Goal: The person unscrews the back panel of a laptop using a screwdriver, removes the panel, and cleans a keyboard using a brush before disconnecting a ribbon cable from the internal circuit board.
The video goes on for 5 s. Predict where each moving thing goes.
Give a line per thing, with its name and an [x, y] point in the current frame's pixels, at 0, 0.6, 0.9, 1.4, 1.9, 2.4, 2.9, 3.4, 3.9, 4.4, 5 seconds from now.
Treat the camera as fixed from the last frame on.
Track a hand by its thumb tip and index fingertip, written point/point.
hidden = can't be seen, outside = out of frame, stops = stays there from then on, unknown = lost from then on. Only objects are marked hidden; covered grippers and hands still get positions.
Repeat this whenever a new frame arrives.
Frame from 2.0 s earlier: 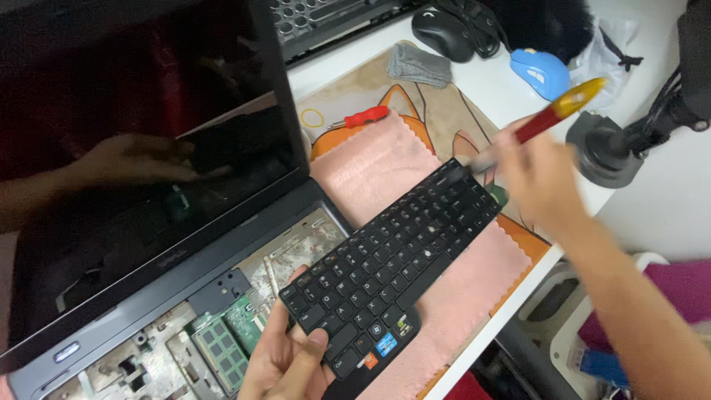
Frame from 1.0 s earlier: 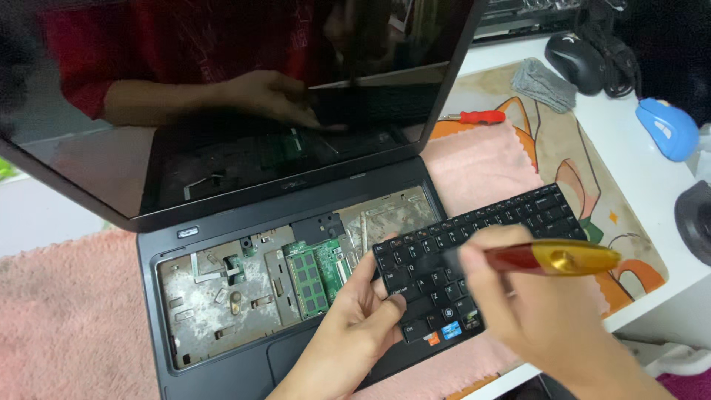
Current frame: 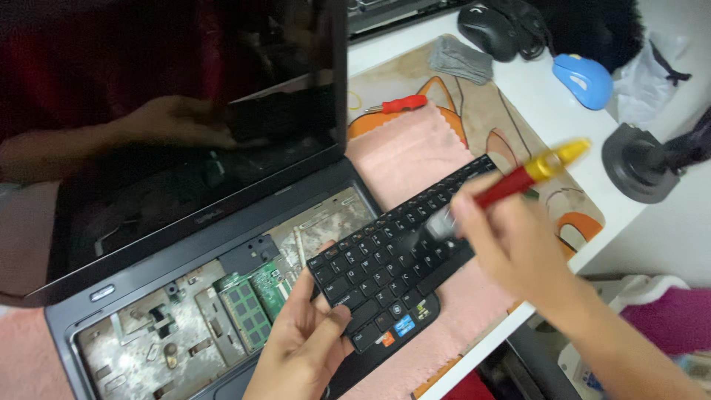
red and yellow handled brush: [497, 192] [571, 133] [583, 131] [437, 253] [480, 221] [562, 164] [566, 191] [465, 280] [570, 183] [616, 159] [488, 257]
left hand: [341, 299]/[336, 242] [344, 304]/[332, 245] [341, 303]/[313, 263] [303, 279]/[345, 270] [317, 288]/[337, 254] [318, 291]/[338, 257] [302, 276]/[331, 265] [307, 279]/[345, 258] [319, 288]/[325, 256] [293, 280]/[302, 277] [306, 283]/[346, 255]
right hand: [461, 200]/[456, 221] [546, 139]/[552, 152] [560, 139]/[579, 157] [395, 262]/[395, 272] [445, 230]/[442, 239] [530, 171]/[522, 174] [521, 192]/[506, 215] [417, 295]/[414, 292] [523, 195]/[514, 199] [576, 164]/[576, 170] [457, 261]/[449, 269]

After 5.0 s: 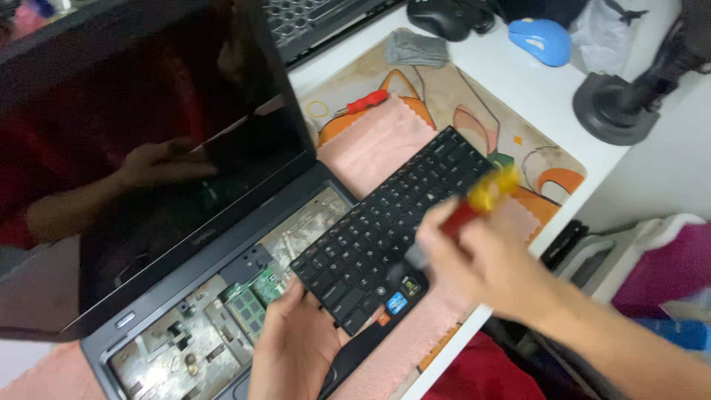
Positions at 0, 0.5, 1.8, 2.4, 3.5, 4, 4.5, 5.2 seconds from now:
black laptop keyboard with ribbon cable: [393, 227] [387, 231] [343, 229] [246, 278] [304, 246] [262, 271] [257, 256] [190, 232]
red and yellow handled brush: [455, 222] [527, 149] [499, 120] hidden hidden hidden hidden hidden
left hand: [301, 277]/[338, 247] [321, 288]/[322, 254] [190, 329]/[209, 286] outside/[97, 361] outside/[166, 367] [171, 354]/[160, 357] [234, 330]/[209, 330] [215, 321]/[171, 274]
right hand: [433, 233]/[431, 242] [508, 151]/[504, 161] [469, 99]/[434, 126] [343, 181]/[320, 188] [392, 151]/[345, 122] [397, 178]/[382, 196] [377, 158]/[370, 193] [297, 294]/[277, 297]

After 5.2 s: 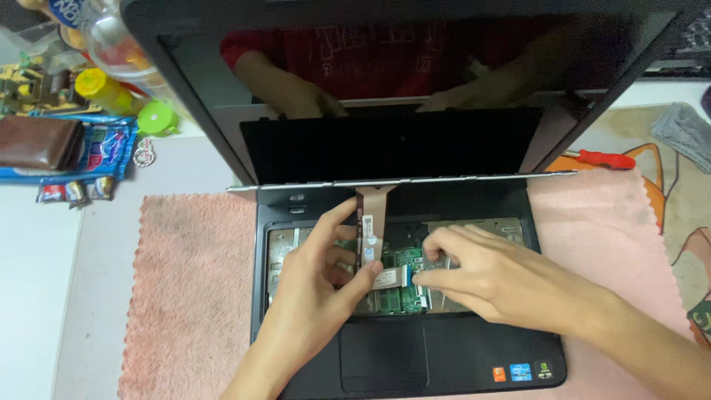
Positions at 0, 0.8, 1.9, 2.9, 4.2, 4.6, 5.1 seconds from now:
black laptop keyboard with ribbon cable: [402, 180] [404, 200] [401, 207] [400, 204] [399, 209] stops
left hand: [378, 265]/[362, 202] [387, 282]/[368, 225] [391, 285]/[373, 234] [392, 279]/[372, 225] [385, 283]/[371, 229] [387, 282]/[369, 227] [383, 279]/[355, 261]
right hand: [439, 288]/[422, 277] [443, 261]/[423, 264] [410, 273]/[419, 287] [417, 269]/[407, 271] [417, 284]/[434, 279] [412, 280]/[416, 272] [428, 316]/[418, 302]

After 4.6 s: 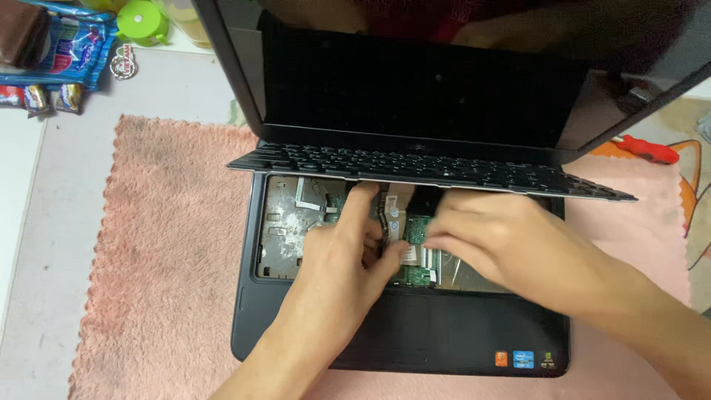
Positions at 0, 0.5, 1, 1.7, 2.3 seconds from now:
black laptop keyboard with ribbon cable: [428, 171] [425, 176] [415, 196] stops
left hand: [401, 251]/[390, 187] [395, 247]/[368, 223] [415, 271]/[424, 267] [391, 270]/[414, 280] [403, 271]/[415, 278]
right hand: [429, 252]/[433, 244] [438, 293]/[427, 277] [443, 301]/[437, 297] [444, 298]/[435, 291] [442, 292]/[435, 284]

